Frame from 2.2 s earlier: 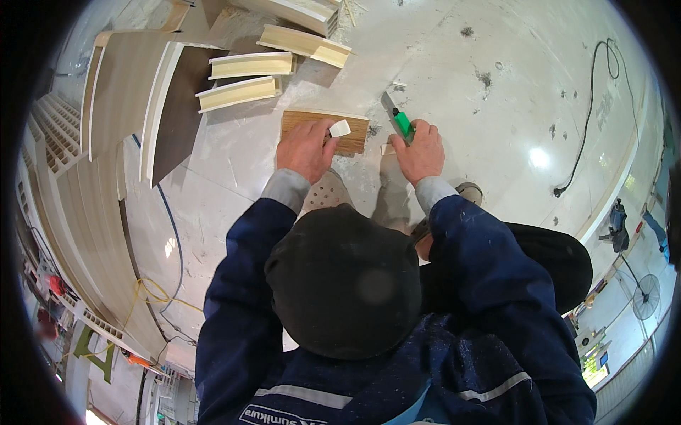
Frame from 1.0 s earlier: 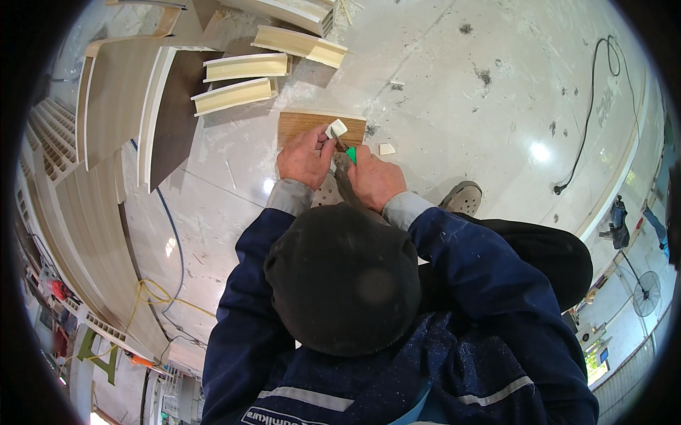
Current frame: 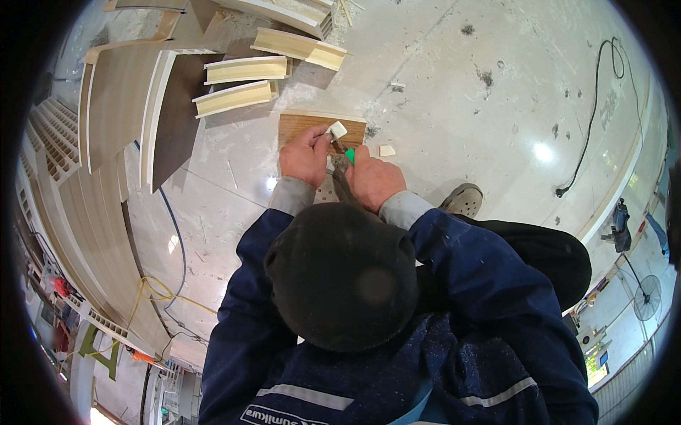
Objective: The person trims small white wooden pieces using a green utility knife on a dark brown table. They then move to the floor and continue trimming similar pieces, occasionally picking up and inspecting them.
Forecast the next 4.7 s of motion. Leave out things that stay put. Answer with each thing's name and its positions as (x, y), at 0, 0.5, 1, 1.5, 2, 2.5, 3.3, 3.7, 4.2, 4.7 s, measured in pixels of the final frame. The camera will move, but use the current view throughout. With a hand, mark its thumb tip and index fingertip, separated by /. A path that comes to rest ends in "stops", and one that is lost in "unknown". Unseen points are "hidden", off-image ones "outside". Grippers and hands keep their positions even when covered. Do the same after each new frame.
green utility knife: (350, 155) (351, 160) (361, 173) (356, 160) (353, 162) (359, 171) hidden hidden (406, 179) (406, 179)
small white wooden piece: (336, 131) (337, 133) (337, 133) (339, 133) (339, 135) (343, 137) (344, 125) (329, 109) (324, 126) (296, 121)
left hand: (326, 137)/(322, 129) (328, 138)/(327, 135) (328, 137)/(324, 134) (331, 137)/(328, 134) (331, 138)/(329, 136) (335, 140)/(330, 137) (321, 133)/(319, 123) (312, 107)/(329, 122) (311, 137)/(314, 106) (288, 136)/(288, 129)
right hand: (350, 168)/(363, 163) (351, 172)/(363, 168) (358, 181)/(371, 177) (352, 171)/(366, 165) (352, 173)/(365, 168) (357, 187)/(370, 181) (356, 124)/(354, 112) (338, 103)/(339, 113) (328, 105)/(326, 127) (307, 128)/(311, 121)

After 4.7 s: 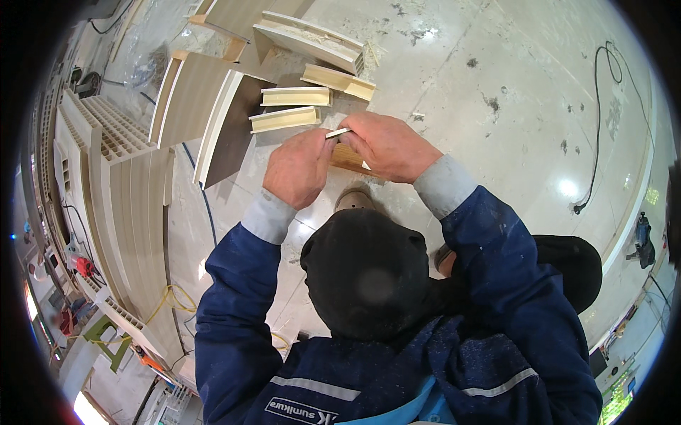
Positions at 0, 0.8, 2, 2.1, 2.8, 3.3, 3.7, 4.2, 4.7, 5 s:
green utility knife: (425, 180) (425, 180) (425, 180) (425, 180) (425, 180) (420, 173) (417, 170) (415, 167) (390, 183) (392, 181)
small white wooden piece: (337, 133) (323, 150) (328, 149) (324, 144) (352, 163) (353, 153) (354, 148) (374, 155) (379, 158) (379, 158)
left hand: (331, 143)/(331, 140) (317, 164)/(315, 163) (327, 161)/(325, 151) (318, 159)/(316, 156) (342, 160)/(339, 176) (334, 136)/(354, 170) (347, 152)/(351, 144) (366, 161)/(364, 156) (375, 166)/(372, 162) (378, 166)/(371, 163)
right hand: (346, 138)/(349, 135) (329, 162)/(345, 160) (338, 146)/(351, 166) (329, 152)/(344, 164) (346, 171)/(363, 176) (360, 157)/(366, 157) (369, 157)/(370, 142) (416, 179)/(428, 169) (386, 188)/(399, 187) (388, 187)/(401, 186)

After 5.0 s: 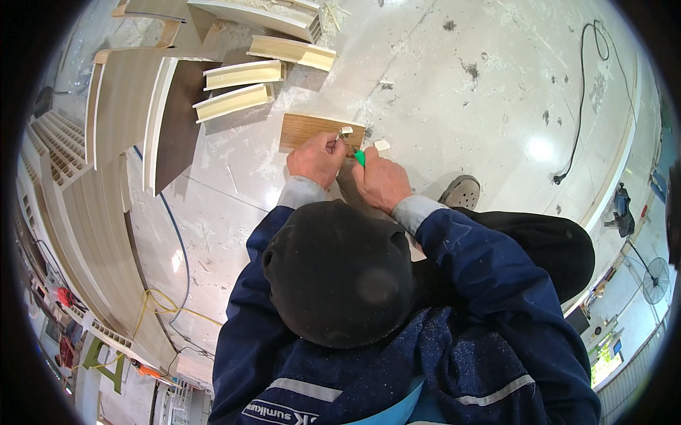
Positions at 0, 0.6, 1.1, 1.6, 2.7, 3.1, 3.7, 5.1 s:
green utility knife: (360, 157) (358, 157) (363, 154) (366, 137) (364, 152) (350, 147) (602, 158) outside
brown wood-grain block: (320, 132) (320, 132) (320, 132) (320, 132) (320, 132) (317, 134) (551, 152) outside
small white wooden piece: (344, 133) (342, 136) (328, 128) (335, 132) (343, 133) (282, 134) hidden outside
left hand: (342, 142)/(334, 139) (342, 143)/(335, 141) (328, 133)/(330, 137) (328, 140)/(327, 130) (340, 136)/(336, 135) (264, 133)/(269, 130) outside outside
right hand: (356, 165)/(370, 162) (355, 167)/(369, 163) (358, 158)/(369, 159) (345, 122)/(342, 131) (362, 160)/(375, 159) (349, 161)/(351, 124) (570, 155)/(559, 146) outside

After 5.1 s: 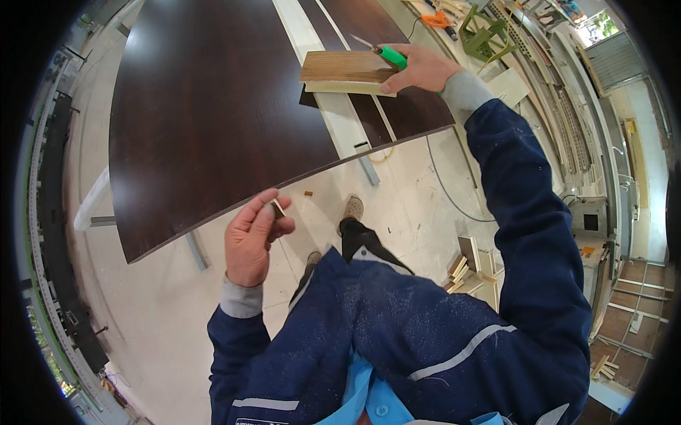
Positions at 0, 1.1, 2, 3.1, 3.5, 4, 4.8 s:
green utility knife: (392, 56) (430, 180) (396, 69) (424, 145) (392, 152) stops
brown wood-grain block: (349, 72) (368, 111) stops
small white wooden piece: (277, 208) (346, 152) (342, 152) (382, 114) stops
left hand: (269, 210)/(278, 193) (357, 165)/(354, 141) (354, 163)/(347, 148) (373, 117)/(372, 109) (375, 116)/(377, 108) (373, 117)/(377, 107) (370, 120)/(377, 109)
right hand: (385, 89)/(376, 52) (406, 176)/(408, 178) (401, 83)/(400, 50) (413, 142)/(424, 139) (389, 162)/(398, 155) (388, 157)/(398, 153) (384, 159)/(394, 161)

